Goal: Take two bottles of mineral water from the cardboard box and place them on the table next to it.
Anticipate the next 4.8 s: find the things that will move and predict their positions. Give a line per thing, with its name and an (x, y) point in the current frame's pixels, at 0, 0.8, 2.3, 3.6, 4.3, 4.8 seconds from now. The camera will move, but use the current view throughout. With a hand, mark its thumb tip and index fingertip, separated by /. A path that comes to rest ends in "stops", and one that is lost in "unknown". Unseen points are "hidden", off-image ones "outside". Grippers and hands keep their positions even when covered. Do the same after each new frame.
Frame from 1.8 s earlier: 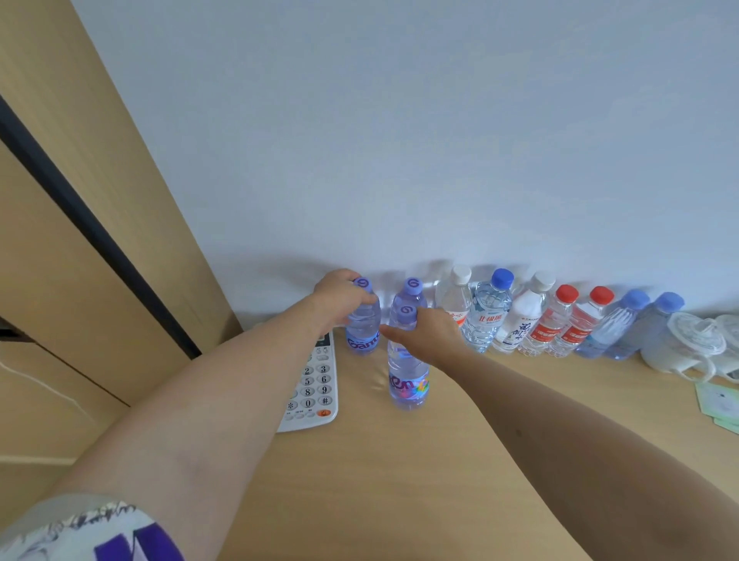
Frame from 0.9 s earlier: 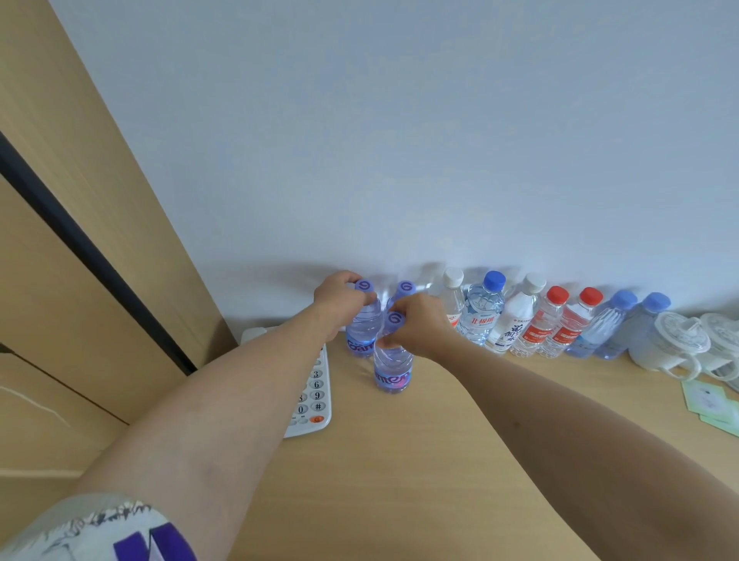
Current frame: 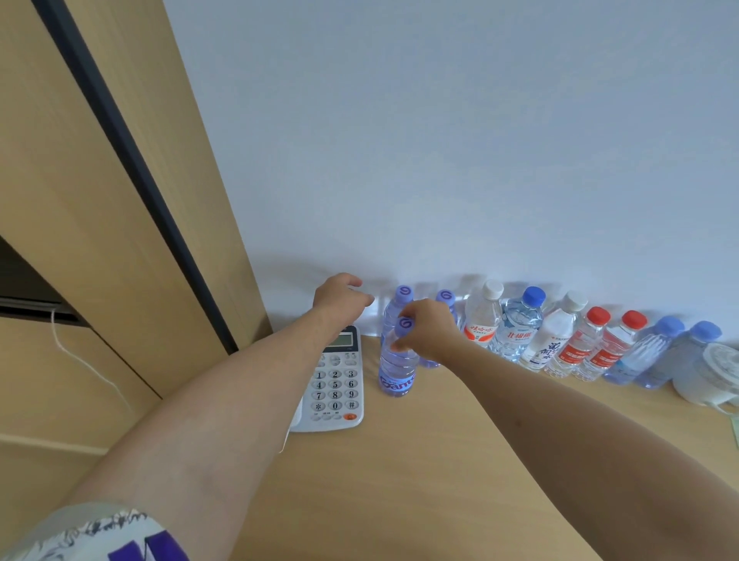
purple-capped water bottle: (398, 361) (407, 335) hidden hidden hidden hidden
left hand: (369, 296)/(358, 281) (537, 350)/(534, 317) unknown
right hand: (395, 345)/(412, 333) (550, 396)/(581, 353) unknown

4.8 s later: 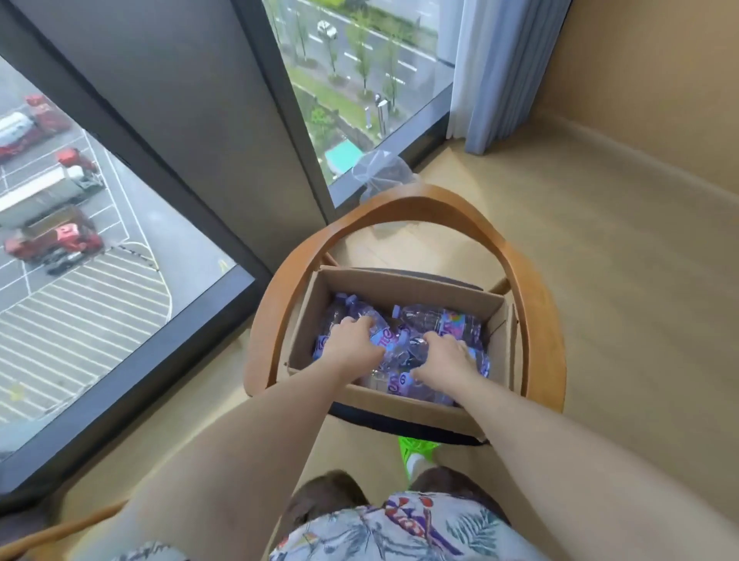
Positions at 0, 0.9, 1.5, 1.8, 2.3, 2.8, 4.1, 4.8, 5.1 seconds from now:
purple-capped water bottle: (369, 320) (374, 321) (367, 319) (317, 294) (85, 430) outside hidden hidden hidden
purple-capped water bottle: (445, 352) (447, 356) (419, 304) (379, 273) (157, 377) outside hidden hidden hidden
left hand: (381, 348)/(368, 320) (392, 316)/(352, 323) (380, 308)/(374, 293) (332, 273)/(322, 260) (70, 376)/(48, 384) unknown
right hand: (412, 370)/(426, 337) (429, 367)/(428, 338) (404, 300)/(419, 285) (357, 242)/(373, 239) (64, 346)/(109, 343) unknown

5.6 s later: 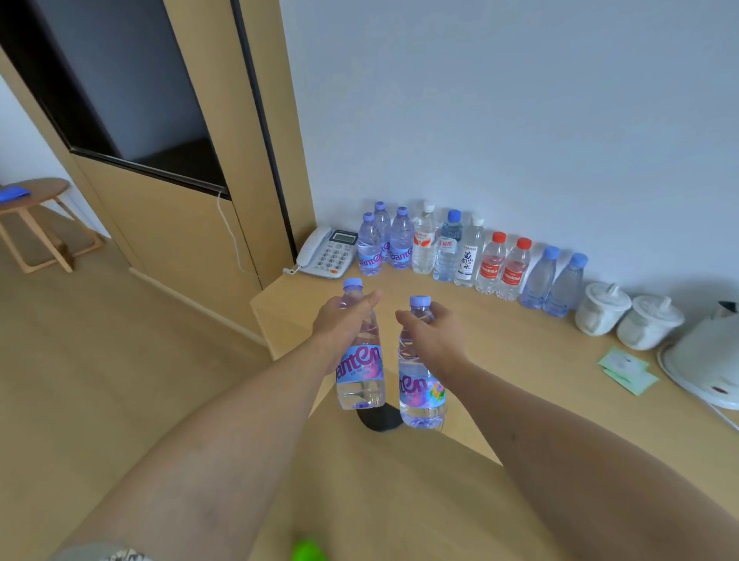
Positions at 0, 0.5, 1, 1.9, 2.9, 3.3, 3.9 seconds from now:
purple-capped water bottle: (359, 349) (364, 250) (380, 232) stops
purple-capped water bottle: (421, 367) (403, 270) (408, 250) stops
left hand: (382, 291)/(364, 305) (394, 221)/(391, 233) (408, 226)/(401, 226) (405, 237)/(394, 231) (401, 237)/(398, 225) (430, 227)/(434, 212) (596, 383)/(643, 353)
right hand: (399, 313)/(406, 319) (396, 235)/(402, 240) (405, 229)/(408, 232) (406, 239)/(419, 234) (413, 246)/(428, 226) (427, 249)/(448, 229) (572, 403)/(648, 397)

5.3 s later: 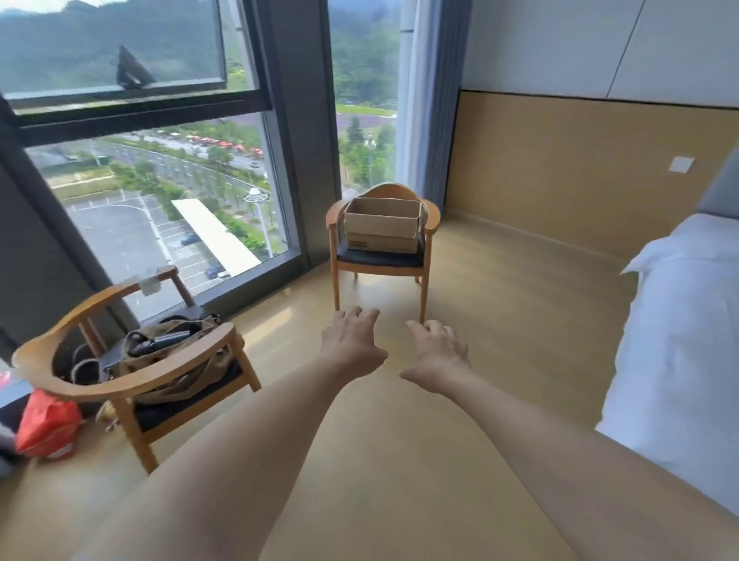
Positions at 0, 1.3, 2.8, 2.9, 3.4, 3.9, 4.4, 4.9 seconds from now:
purple-capped water bottle: hidden (362, 180) (359, 215) (361, 218) (366, 205) (348, 179) (295, 179) (273, 221)
purple-capped water bottle: hidden (390, 181) (394, 212) (394, 214) (381, 207) (364, 181) (317, 173) (282, 194)
left hand: (384, 353)/(375, 309) (380, 208)/(377, 199) (368, 226)/(357, 224) (369, 229)/(359, 227) (374, 212)/(366, 218) (354, 181)/(348, 189) (297, 169)/(283, 177) (267, 205)/(247, 223)
right hand: (400, 369)/(409, 323) (389, 215)/(395, 203) (392, 226)/(392, 222) (394, 228)/(392, 226) (375, 218)/(381, 219) (353, 186)/(358, 190) (302, 178)/(303, 178) (268, 201)/(254, 204)

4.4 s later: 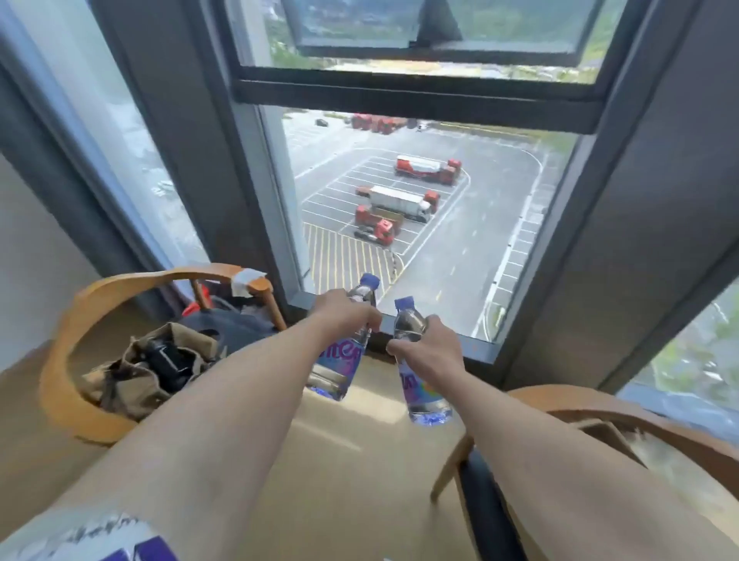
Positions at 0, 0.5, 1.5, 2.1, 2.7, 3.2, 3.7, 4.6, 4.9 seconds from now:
purple-capped water bottle: (344, 342) outside hidden hidden hidden hidden hidden hidden hidden
purple-capped water bottle: (419, 365) (19, 437) hidden hidden hidden hidden hidden hidden hidden
left hand: (380, 323)/(358, 311) outside unknown
right hand: (389, 344)/(413, 335) outside/(39, 384) unknown

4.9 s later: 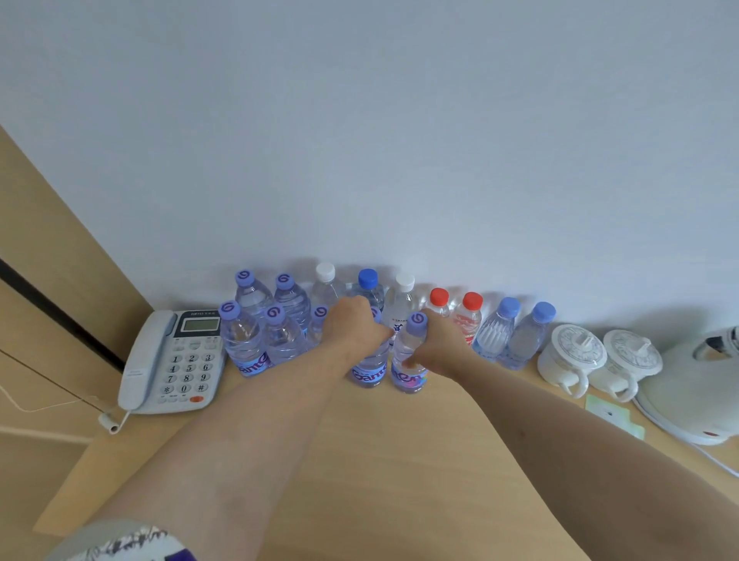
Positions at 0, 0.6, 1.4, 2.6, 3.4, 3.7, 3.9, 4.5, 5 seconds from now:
purple-capped water bottle: (371, 355) (364, 357) (365, 359) (383, 387) hidden hidden hidden hidden hidden
purple-capped water bottle: (410, 354) (402, 357) (404, 359) (430, 390) hidden hidden hidden hidden hidden
left hand: (387, 330)/(364, 325) (387, 332)/(363, 329) (367, 331)/(366, 325) outside/(730, 458) unknown
right hand: (405, 361)/(412, 333) (389, 354)/(415, 332) (398, 350)/(414, 334) outside unknown

